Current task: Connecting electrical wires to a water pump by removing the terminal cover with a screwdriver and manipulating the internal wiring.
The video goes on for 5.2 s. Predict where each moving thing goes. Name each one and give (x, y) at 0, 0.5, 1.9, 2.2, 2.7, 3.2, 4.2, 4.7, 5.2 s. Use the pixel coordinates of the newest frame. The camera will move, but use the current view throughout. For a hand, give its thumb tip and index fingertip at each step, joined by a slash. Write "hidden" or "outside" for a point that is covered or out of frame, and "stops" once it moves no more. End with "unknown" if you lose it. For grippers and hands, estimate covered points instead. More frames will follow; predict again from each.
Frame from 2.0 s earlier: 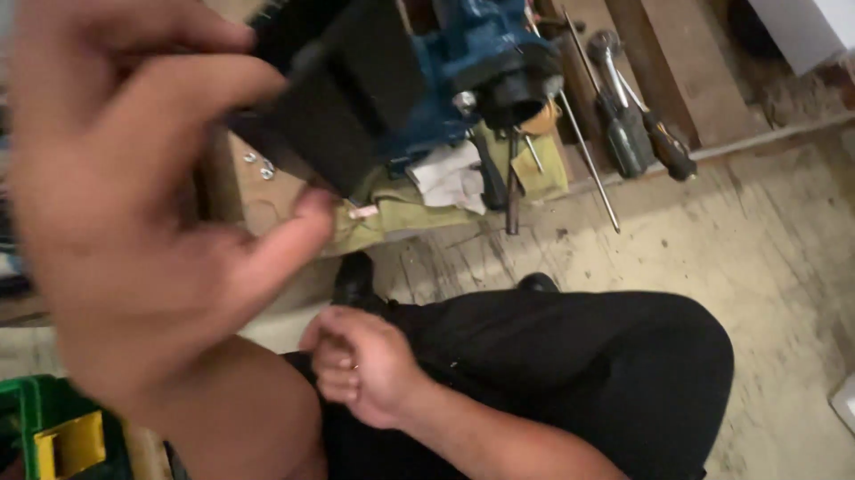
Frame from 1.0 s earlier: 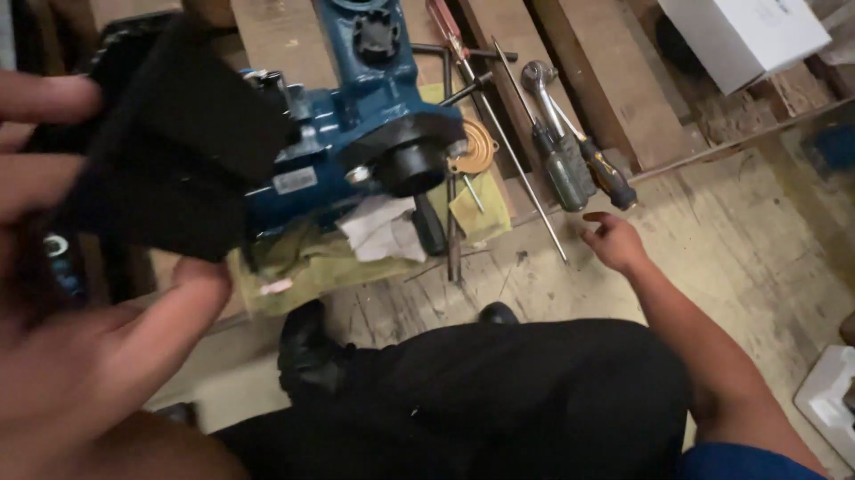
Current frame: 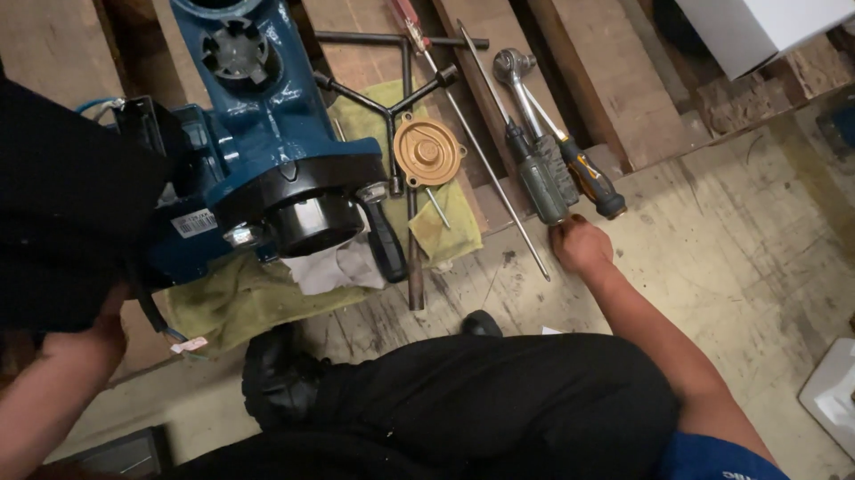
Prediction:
black plastic terminal cover: (67, 207) (25, 184) (0, 451) (565, 86) (689, 101) (639, 94) (545, 94) (431, 123) (431, 123)
short black power cable: (144, 296) (144, 296) (144, 296) (144, 296) (144, 296) (91, 230) (37, 246) (37, 236) (40, 237)
left hand: (140, 330)/(115, 302) (98, 290)/outside unknown
right hand: (553, 225)/(560, 230) (546, 234)/(549, 224) outside/(67, 222) (681, 279)/(582, 141) (781, 228)/(700, 256) (709, 203)/(685, 238) (572, 124)/(606, 65) (427, 172)/(419, 100) (424, 175)/(444, 90)

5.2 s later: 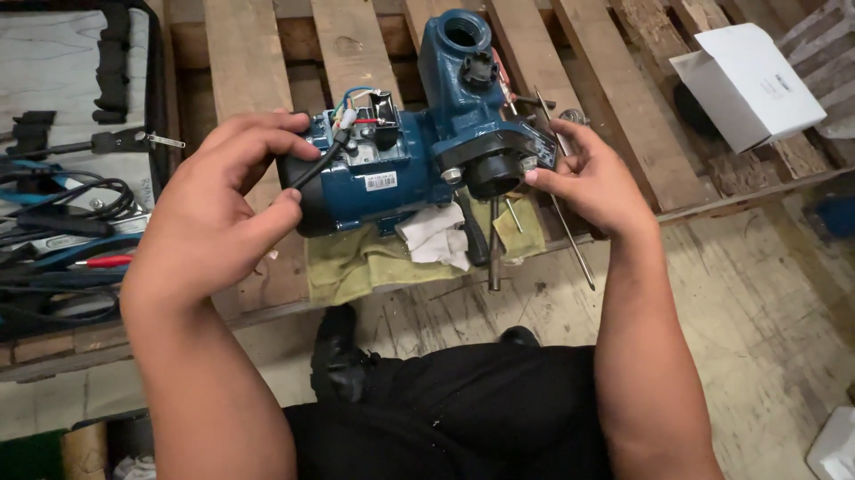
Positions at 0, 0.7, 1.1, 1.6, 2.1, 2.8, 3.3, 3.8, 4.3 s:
small thin metal screwdriver: (513, 216) hidden hidden (518, 251) (349, 176) (353, 177) (353, 172) (352, 171) (363, 171)
short black power cable: (318, 165) (255, 181) (143, 208) (106, 228) (93, 232) (85, 231) stops
left hand: (283, 201)/(312, 164) (280, 198)/(302, 162) (266, 197)/(291, 161) (266, 194)/(287, 163) (266, 194)/(286, 166) (265, 193)/(282, 163) stops
right hand: (531, 177)/(546, 125) (499, 206)/(520, 217) (505, 214)/(522, 223) (506, 260)/(511, 266) (357, 192)/(346, 181) (361, 182)/(353, 178) (360, 181)/(351, 172) (364, 187)/(357, 175) (368, 186)/(366, 183)

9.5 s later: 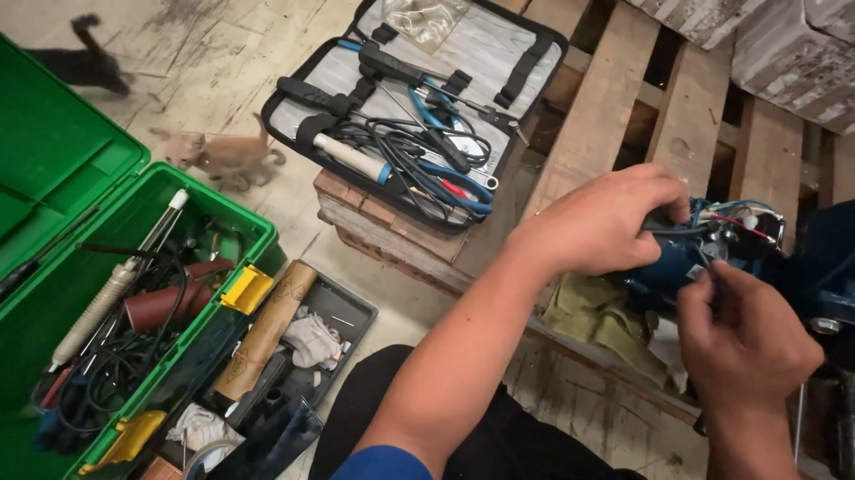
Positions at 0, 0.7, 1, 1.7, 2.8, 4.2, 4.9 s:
small thin metal screwdriver: (704, 257) (696, 264) (699, 263) (694, 262) (687, 263) (703, 261) (691, 264)
short black power cable: (673, 232) (724, 224) (730, 225) (733, 227) (678, 237) stops
right hand: (710, 272)/(719, 264) (696, 284)/(703, 279) (696, 283)/(706, 276) (688, 281)/(693, 282) (688, 276)/(697, 277) (704, 280)/(709, 277) (693, 282)/(699, 280)

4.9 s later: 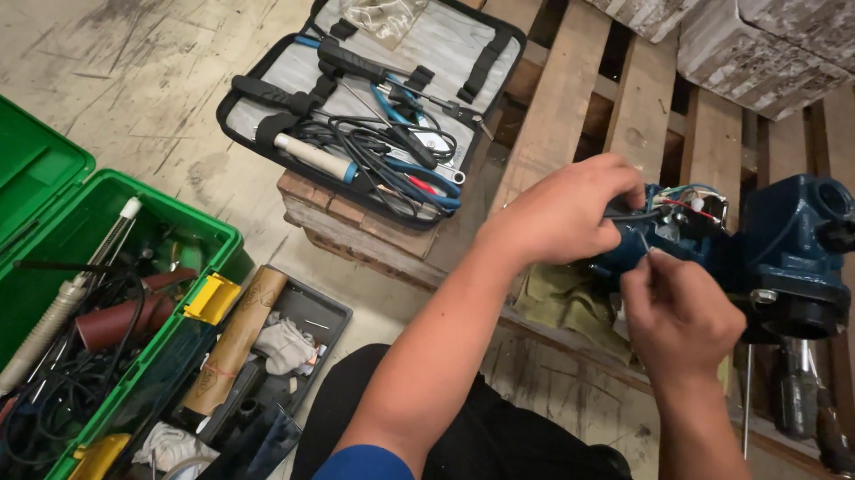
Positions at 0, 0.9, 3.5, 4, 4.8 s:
small thin metal screwdriver: (645, 243) (722, 336) hidden hidden (824, 381)
left hand: (602, 224)/(631, 212) (701, 265)/(699, 220) (655, 172)/(656, 120) (623, 133)/(611, 72) (630, 134)/(614, 73)
right hand: (648, 260)/(653, 257) (730, 345)/(741, 341) unknown

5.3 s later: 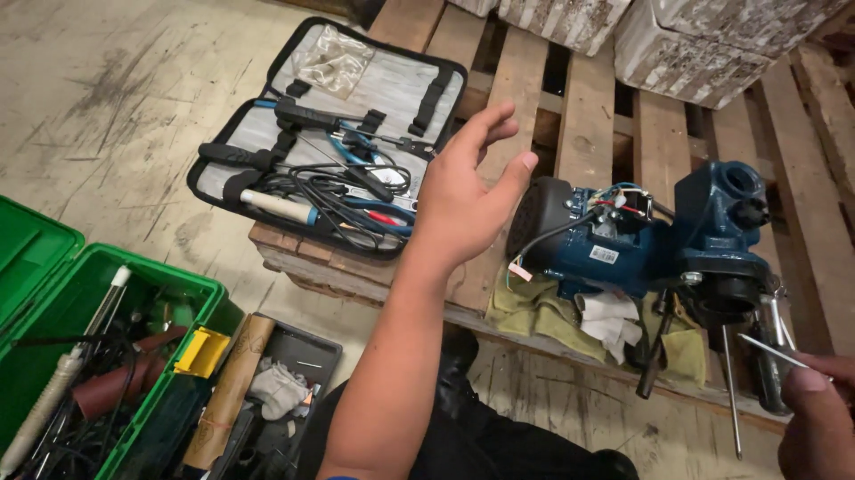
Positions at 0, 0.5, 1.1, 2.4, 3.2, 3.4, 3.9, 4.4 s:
small thin metal screwdriver: (780, 355) (779, 357) (778, 357) (594, 250) (600, 239) (601, 237) (605, 196) hidden
short black power cable: (550, 232) (550, 232) (550, 232) (573, 221) (574, 220) (575, 222) (557, 228) (564, 225)
left hand: (525, 159)/(512, 106) (525, 159)/(512, 113) (523, 160)/(510, 114) (555, 231)/(569, 206) (556, 225)/(565, 210) (555, 228)/(565, 212) (553, 241)/(549, 212) (550, 237)/(550, 206)
right hand: (806, 376)/(793, 362) (808, 371)/(789, 363) (808, 375)/(793, 362) (593, 267)/(593, 267) (603, 254)/(604, 253) (602, 250)/(603, 250) (585, 184)/(587, 187) (597, 186)/(606, 184)

